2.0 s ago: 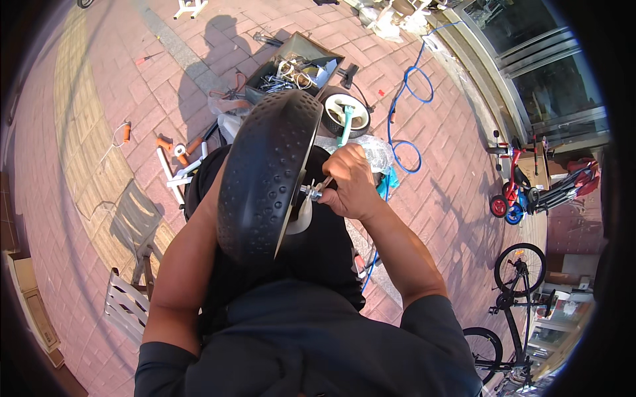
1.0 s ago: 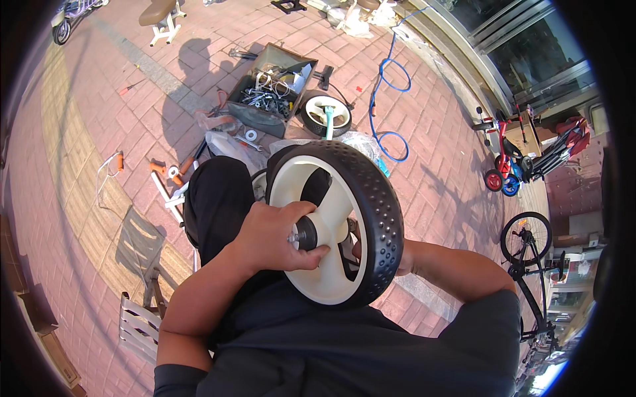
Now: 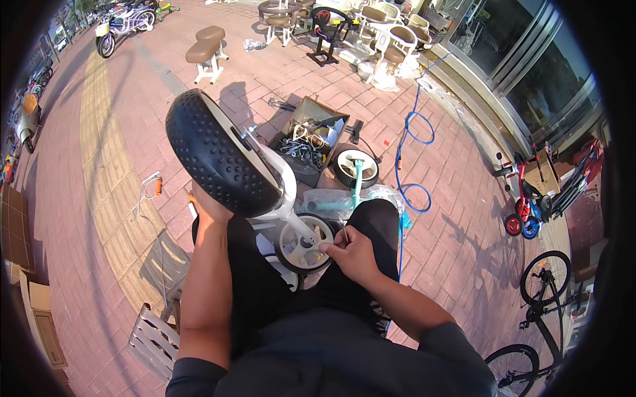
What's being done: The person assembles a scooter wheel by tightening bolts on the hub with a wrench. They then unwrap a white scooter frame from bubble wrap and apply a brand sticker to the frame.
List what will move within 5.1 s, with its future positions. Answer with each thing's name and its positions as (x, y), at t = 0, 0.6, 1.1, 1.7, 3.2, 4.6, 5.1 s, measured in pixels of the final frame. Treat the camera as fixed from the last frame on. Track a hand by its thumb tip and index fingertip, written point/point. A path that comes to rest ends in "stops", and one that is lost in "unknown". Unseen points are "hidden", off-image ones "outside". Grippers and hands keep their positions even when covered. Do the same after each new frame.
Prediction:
black wheel with white fork: (227, 157) (388, 113) (414, 214) (407, 207) stops
small metal wrench: (390, 204) (400, 190) (404, 185) (407, 180) hidden (364, 181) (351, 184)
black wheel with cream hub: (304, 243) (304, 243) (304, 243) (304, 243) (294, 174) (296, 239) (296, 239)
white scooter frame: hidden (273, 195) (273, 195) (273, 195) hidden (314, 163) (267, 188)
bubble wrap sleeve: hidden (273, 193) (273, 193) (273, 193) hidden (302, 152) (259, 182)
left hand: (219, 164)/(223, 152) (271, 149)/(272, 154) (264, 154)/(263, 154) (270, 154)/(266, 157) (280, 176)/(273, 173) (287, 210)/(281, 216) (182, 126)/(186, 131)
right hand: (314, 245)/(334, 239) (390, 200)/(396, 202) (400, 245)/(406, 252) (399, 192)/(404, 196) (300, 166)/(290, 168) (354, 204)/(351, 198) (332, 216)/(331, 204)

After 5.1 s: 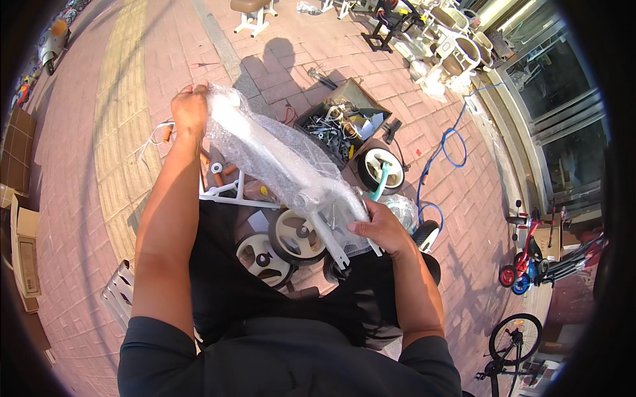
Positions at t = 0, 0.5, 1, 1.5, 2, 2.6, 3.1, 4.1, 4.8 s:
small metal wrench: (377, 197) (362, 195) (346, 196) (328, 197) (308, 184) (351, 161) (344, 156) (330, 175) hidden
white scooter frame: (283, 169) (274, 163) (276, 117) (261, 116) (255, 106) (236, 100) (260, 110) (237, 106) (258, 126)
bubble wrap sleeve: (276, 161) (262, 154) (267, 103) (259, 102) (249, 97) (236, 96) (262, 98) (237, 96) (244, 114)
left hand: (203, 78)/(206, 85) (145, 74)/(144, 80) (284, 99)/(298, 103) (280, 105)/(281, 110) (258, 85)/(256, 89) (240, 77)/(248, 79) (280, 106)/(280, 109) (229, 78)/(239, 76) (173, 71)/(198, 62)
right hand: (347, 229)/(349, 212) (350, 214)/(352, 202) (329, 193)/(325, 181) (313, 197)/(317, 189) (304, 195)/(306, 176) (329, 167)/(335, 162) (327, 163)/(333, 170) (323, 183)/(328, 175) (336, 202)/(341, 172)

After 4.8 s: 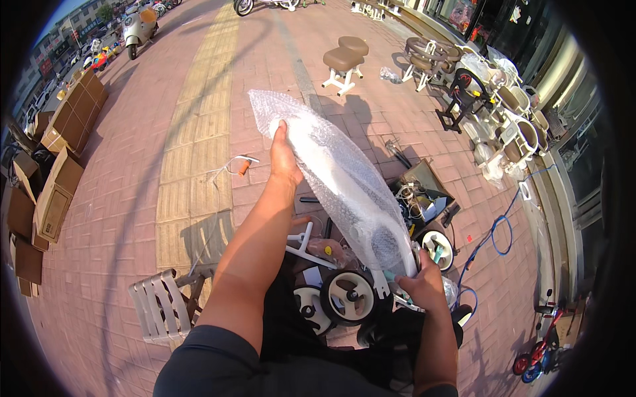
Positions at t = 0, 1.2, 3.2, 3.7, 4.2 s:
white scooter frame: (343, 194) (398, 232) (380, 250) stops
bubble wrap sleeve: (333, 179) (141, 283) (166, 287) stops
left hand: (279, 120)/(301, 117) (158, 306)/(156, 307) unknown
right hand: (398, 278)/(407, 253) (450, 289)/(455, 274) (420, 291)/(426, 276) stops

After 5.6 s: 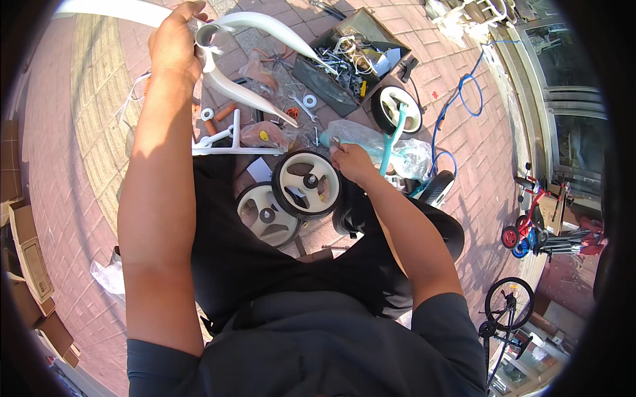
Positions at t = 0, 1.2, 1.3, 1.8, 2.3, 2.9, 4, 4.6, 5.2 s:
white scooter frame: (184, 30) (195, 35) (206, 35) (225, 69) (238, 72) (264, 76) (200, 72) (303, 53) (157, 83)
left hand: (190, 5)/(208, 2) (210, 15)/(217, 23) (221, 16)/(228, 25) (190, 4)/(202, 8) outside/(237, 6) (276, 10)/(273, 19) (210, 8)/(193, 8) (158, 43)/(172, 45) (150, 36)/(152, 35)
right hand: (332, 150)/(337, 162) (331, 88)/(325, 89) (315, 84)/(309, 78) (303, 148)/(306, 143) (291, 150)/(299, 130) (286, 147)/(310, 143) (308, 159)/(321, 155) (344, 108)/(348, 108) (275, 208)/(271, 179)

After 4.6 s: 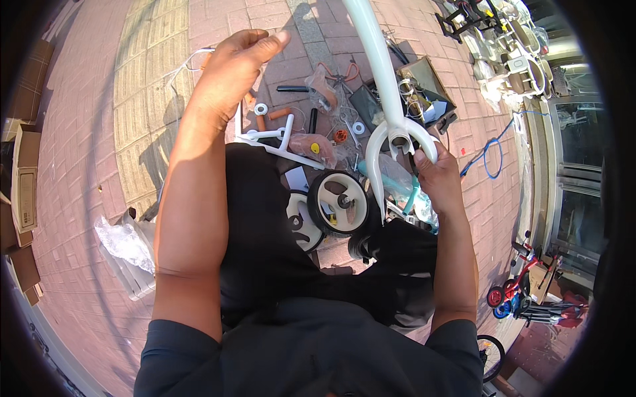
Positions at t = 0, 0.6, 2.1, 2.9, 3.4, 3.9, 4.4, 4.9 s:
white scooter frame: (388, 89) (265, 63) (323, 80) (363, 109) (388, 125) (410, 139) (400, 134) (385, 135)
white brand sticker sheet: hidden hidden (389, 140) (425, 107) (437, 142) (445, 139) (448, 142) (438, 146)
left hand: (298, 29)/(287, 34) (282, 17)/(270, 15) (375, 42)/(334, 41) (383, 59)/(386, 69) (414, 101)/(417, 96) (431, 121)/(441, 115) (425, 121)/(431, 114) (412, 94)/(399, 68)
right hand: (409, 148)/(409, 148) (302, 217)/(306, 189) (421, 152)/(417, 149) (432, 158)/(442, 140) (452, 150)/(470, 121) (449, 138)/(449, 123) (451, 139)/(465, 115) (449, 140)/(456, 114)

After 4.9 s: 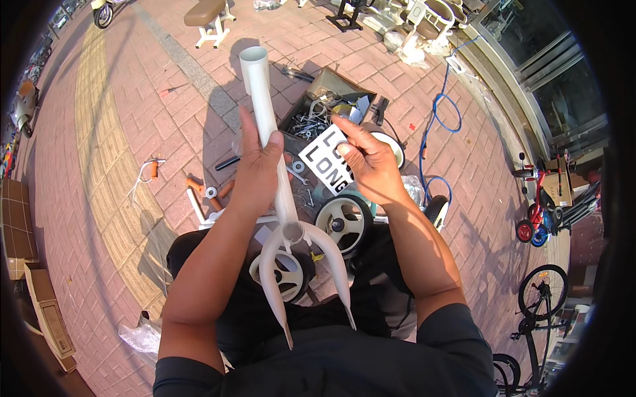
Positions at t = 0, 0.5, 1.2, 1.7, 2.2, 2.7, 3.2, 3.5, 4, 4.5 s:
white scooter frame: (279, 179) (293, 187) (300, 185) (299, 182) (299, 177) (299, 174) (299, 173) (297, 173) (296, 172) (297, 166)
white brand sticker sheet: (330, 159) (341, 158) (325, 172) (320, 188) (315, 187) (319, 180) (322, 176) (319, 174) (315, 188) (317, 190)
left hand: (277, 133)/(265, 112) (308, 158)/(318, 150) (312, 170)/(322, 158) (317, 175)/(320, 166) (317, 177)/(320, 171) (316, 178)/(321, 173) (314, 180)/(319, 175) (314, 178)/(320, 176) (321, 173)/(318, 173) (321, 171)/(318, 173)
right hand: (336, 147)/(333, 118) (348, 146)/(344, 118) (333, 156)/(332, 143) (326, 180)/(323, 162) (326, 181)/(323, 168) (328, 181)/(322, 174) (329, 172)/(322, 175) (328, 184)/(322, 175) (328, 184)/(321, 174) (328, 183)/(323, 180)

